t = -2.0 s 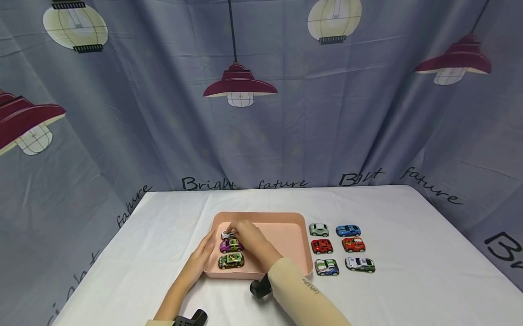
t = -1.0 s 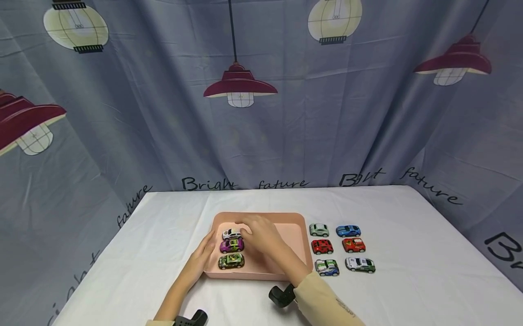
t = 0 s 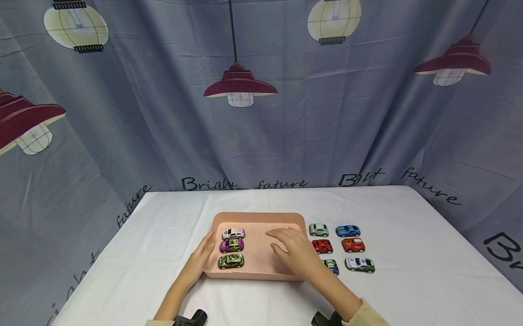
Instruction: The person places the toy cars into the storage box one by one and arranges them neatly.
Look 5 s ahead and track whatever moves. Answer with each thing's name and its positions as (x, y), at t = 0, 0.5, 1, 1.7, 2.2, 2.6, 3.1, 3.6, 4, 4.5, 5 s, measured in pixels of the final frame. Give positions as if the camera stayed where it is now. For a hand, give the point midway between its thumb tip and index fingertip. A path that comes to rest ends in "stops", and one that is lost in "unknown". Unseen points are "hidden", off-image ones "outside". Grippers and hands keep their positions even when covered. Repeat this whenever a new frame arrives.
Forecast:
white and dark green toy car: (360, 264) (360, 264) (360, 264) (360, 264) (359, 264) (359, 262) (354, 254) (332, 247) (304, 245) (273, 254) (261, 258)
right hand: (276, 240) (298, 253) (320, 258) (355, 258) (357, 265) (359, 262) (355, 254) (334, 247) (308, 246) (275, 254) (263, 259)

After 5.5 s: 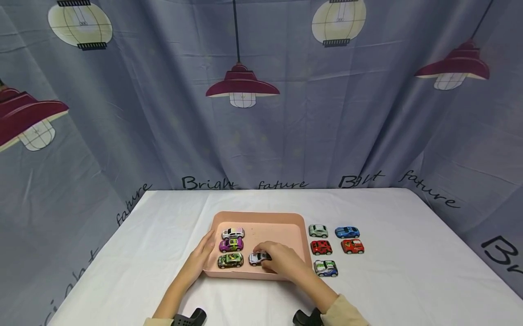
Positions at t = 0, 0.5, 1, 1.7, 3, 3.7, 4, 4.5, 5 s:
orange-red toy car with white roof markings: (352, 246) (352, 246) (352, 246) (352, 246) (353, 246) (347, 239) (336, 238) (303, 241) (268, 240)
right hand: (265, 258) (277, 250) (298, 248) (343, 244) (356, 246) (351, 238) (339, 237) (306, 240) (272, 239)

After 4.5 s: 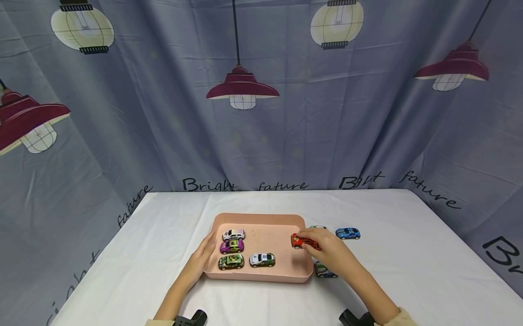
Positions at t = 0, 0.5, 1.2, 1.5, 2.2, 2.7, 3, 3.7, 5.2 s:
orange-red toy car with white roof markings: (303, 242) (268, 241) (259, 243) stops
right hand: (307, 241) (272, 240) (262, 242) (262, 243) (266, 237) (281, 235) (295, 237) (333, 233) (347, 233)

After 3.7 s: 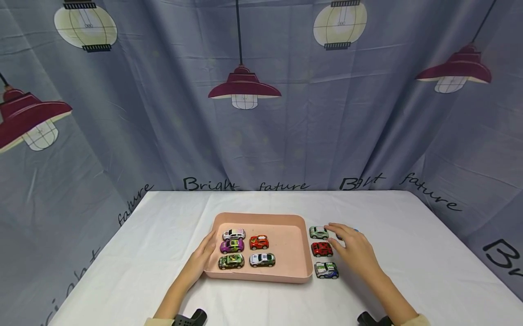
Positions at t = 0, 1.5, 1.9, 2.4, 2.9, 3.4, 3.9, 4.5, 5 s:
blue toy car: (351, 232) (347, 234) (348, 235) (336, 238) (304, 238) (276, 234) (266, 226) (260, 231) (259, 232)
right hand: (333, 233) (347, 233) (351, 235) (340, 237) (308, 238) (280, 234) (269, 225) (262, 230) (267, 226)

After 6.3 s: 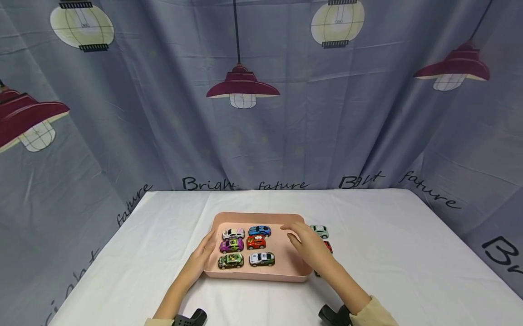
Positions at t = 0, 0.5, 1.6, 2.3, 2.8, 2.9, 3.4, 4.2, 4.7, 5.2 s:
green, white and blue toy car: (325, 269) (325, 269) (326, 268) (328, 268) (323, 257) (323, 254) (300, 255) (290, 261) stops
right hand: (291, 232) (308, 244) (329, 268) (331, 267) (327, 257) (326, 254) (304, 256) (294, 262) (299, 257) (316, 246)

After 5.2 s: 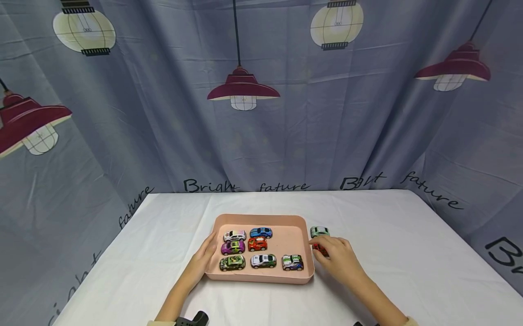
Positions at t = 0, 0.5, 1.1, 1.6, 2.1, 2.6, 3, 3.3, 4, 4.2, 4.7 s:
red toy car with black windows: (321, 250) (323, 250) (324, 250) (329, 247) (315, 242) (294, 240) (288, 245) stops
right hand: (318, 247) (326, 246) (327, 248) (331, 245) (318, 241) (298, 241) (291, 243) (290, 245) (294, 239) (299, 235) (313, 222)

